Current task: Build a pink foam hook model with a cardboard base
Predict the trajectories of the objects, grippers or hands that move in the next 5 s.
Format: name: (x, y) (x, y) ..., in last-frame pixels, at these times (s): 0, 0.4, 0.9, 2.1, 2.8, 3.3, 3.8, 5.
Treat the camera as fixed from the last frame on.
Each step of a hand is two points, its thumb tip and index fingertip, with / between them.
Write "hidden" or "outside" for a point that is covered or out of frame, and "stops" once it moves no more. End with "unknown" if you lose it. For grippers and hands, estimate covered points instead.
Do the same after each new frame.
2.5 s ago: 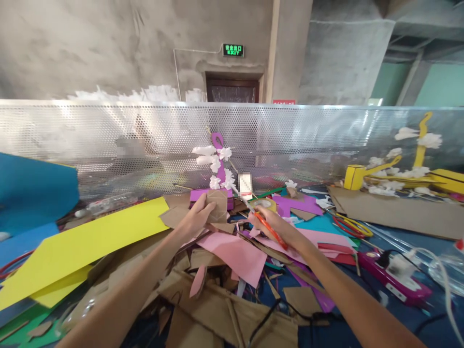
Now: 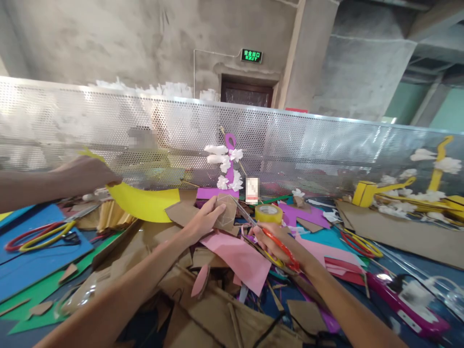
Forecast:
red and yellow scissors: (267, 238) (265, 239) (263, 241) (263, 237) (276, 223) (272, 221) (270, 226) (271, 231)
small cardboard cutout: (225, 212) (225, 211) (225, 212) (228, 211) (241, 226) (240, 214) (221, 203) (222, 203)
left hand: (229, 205)/(224, 207) (229, 204)/(226, 206) (227, 206)/(225, 207) (230, 205)/(226, 208) (244, 233)/(246, 219) (247, 217)/(242, 212) (227, 204)/(223, 202) (231, 203)/(226, 201)
right hand: (252, 230)/(259, 243) (249, 227)/(256, 243) (249, 226)/(250, 242) (249, 222)/(252, 240) (261, 214)/(264, 226) (257, 220)/(262, 214) (256, 223)/(263, 228) (264, 225)/(257, 235)

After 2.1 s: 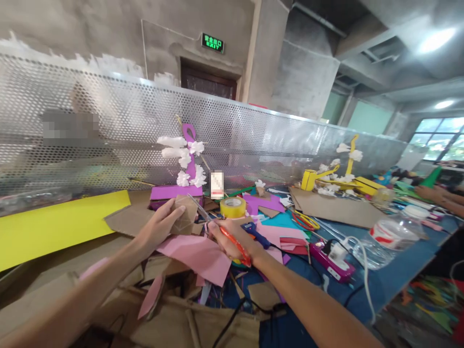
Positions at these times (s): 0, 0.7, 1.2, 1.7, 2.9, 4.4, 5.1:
red and yellow scissors: (223, 235) (237, 218) (233, 216) (232, 222) (231, 227) stops
small cardboard cutout: (185, 214) (201, 227) (200, 215) (177, 205) (179, 205) (194, 214) (185, 209)
left hand: (187, 207)/(184, 210) (204, 235)/(207, 219) (206, 217)/(203, 212) (185, 205)/(181, 204) (189, 204)/(184, 202) (204, 216)/(194, 208) (186, 206)/(180, 193)
right hand: (207, 222)/(213, 240) (222, 211)/(227, 222) (218, 218)/(224, 211) (217, 222)/(225, 225) (223, 223)/(218, 233) (223, 210)/(221, 225) (221, 228)/(223, 234)

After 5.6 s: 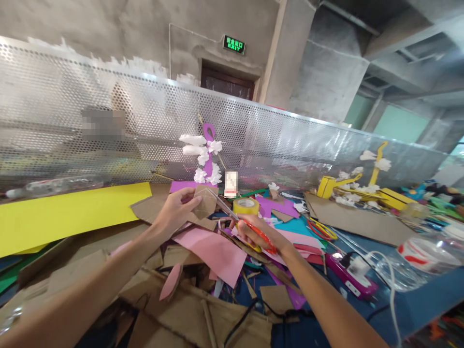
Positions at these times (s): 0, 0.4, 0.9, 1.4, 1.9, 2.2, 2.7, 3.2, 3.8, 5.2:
red and yellow scissors: (246, 226) (245, 229) (244, 229) (243, 231) (242, 231) (242, 230) (241, 231) (241, 231) (249, 228) (259, 233)
small cardboard cutout: (204, 202) (203, 203) (203, 203) (205, 202) (206, 202) (208, 203) (207, 201) (210, 204) (194, 201) (213, 210)
left hand: (206, 198)/(205, 196) (209, 201)/(205, 194) (209, 200)/(207, 194) (209, 201)/(208, 196) (210, 201)/(210, 194) (211, 203)/(210, 197) (213, 199)/(212, 194) (215, 203)/(214, 198) (201, 201)/(197, 193) (218, 207)/(213, 199)
right hand: (238, 222)/(235, 232) (232, 220)/(233, 234) (228, 218)/(238, 235) (227, 223)/(236, 235) (228, 219)/(236, 235) (228, 221)/(235, 235) (227, 219)/(232, 235) (227, 218)/(232, 233) (236, 222)/(238, 231) (251, 229)/(247, 234)

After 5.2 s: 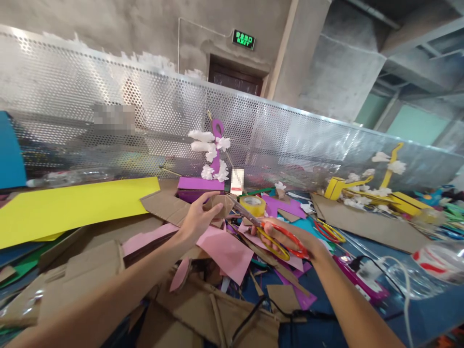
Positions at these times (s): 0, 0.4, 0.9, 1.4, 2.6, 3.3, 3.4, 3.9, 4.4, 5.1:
red and yellow scissors: (268, 231) (269, 232) (269, 233) (265, 231) (276, 220) (278, 248) (277, 251) (287, 256) stops
small cardboard cutout: (220, 206) (220, 206) (220, 207) (216, 206) (214, 211) (201, 208) (205, 212) (232, 234) (246, 226) (249, 226)
small pink foam oval piece: (180, 275) (180, 275) (180, 275) (180, 275) (180, 275) (180, 275) (180, 275) (180, 275) (179, 279) (190, 262)
left hand: (226, 204)/(220, 195) (226, 204)/(220, 195) (226, 204)/(221, 195) (226, 204)/(220, 194) (223, 207)/(219, 201) (202, 201)/(202, 197) (205, 205)/(205, 201) (221, 233)/(226, 225) (181, 272)/(187, 267) (198, 230)/(198, 231)
right hand: (259, 227)/(255, 231) (263, 227)/(252, 236) (258, 223)/(257, 239) (251, 223)/(253, 237) (268, 222)/(271, 217) (275, 242)/(269, 235) (271, 237)/(267, 230) (238, 234)/(234, 222) (253, 225)/(246, 214) (255, 222)/(250, 211)

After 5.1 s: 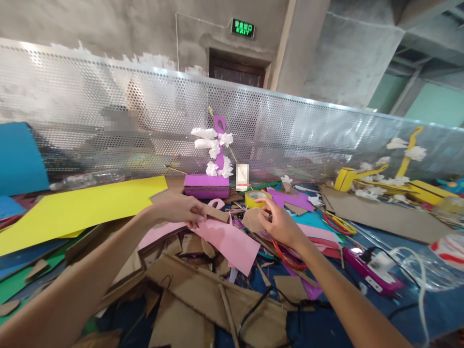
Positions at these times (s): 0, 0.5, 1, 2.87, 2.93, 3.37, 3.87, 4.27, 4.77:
small cardboard cutout: (254, 219) (255, 219) (256, 219) (258, 212) (258, 212) (254, 212) (249, 212) (254, 206) (263, 198)
long notched cardboard sheet: (176, 199) (176, 199) (176, 199) (190, 204) (189, 202) (191, 184) (231, 191) (239, 187) (249, 183)
small pink foam oval piece: (198, 255) (203, 246) (210, 248) (206, 254) stops
left hand: (205, 224)/(204, 225) (204, 245)/(202, 241) (207, 240)/(206, 241) (169, 194)/(161, 194) (168, 191)/(163, 192) (168, 176)/(161, 177) (206, 184)/(202, 181) (213, 186)/(211, 181) (224, 205)/(231, 200)
right hand: (260, 215)/(255, 204) (261, 214)/(255, 204) (262, 214)/(257, 203) (264, 212)/(260, 203) (264, 212)/(260, 203) (260, 210)/(259, 208) (256, 208)/(251, 203) (261, 200)/(260, 196) (272, 193)/(271, 192)

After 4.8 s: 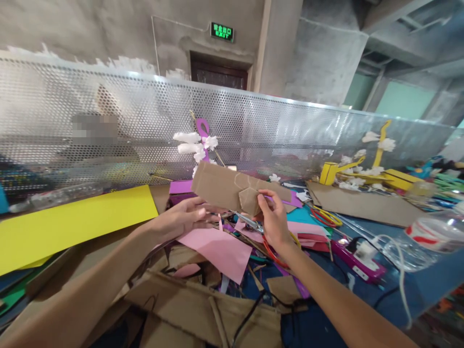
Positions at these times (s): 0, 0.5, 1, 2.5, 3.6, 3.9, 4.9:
small cardboard cutout: (250, 201) (233, 209) (232, 209) (229, 212) (222, 208) stops
long notched cardboard sheet: (231, 189) (213, 198) (213, 199) (209, 200) stops
left hand: (208, 214)/(217, 207) (229, 214)/(230, 209) (229, 216)/(228, 211) (237, 228)/(230, 205) (228, 212)/(227, 212) stops
right hand: (259, 196)/(258, 194) (246, 210)/(241, 198) (246, 209)/(241, 198) (244, 211)/(239, 201) (248, 206)/(245, 194) (238, 215)/(235, 202) (240, 214)/(236, 204)

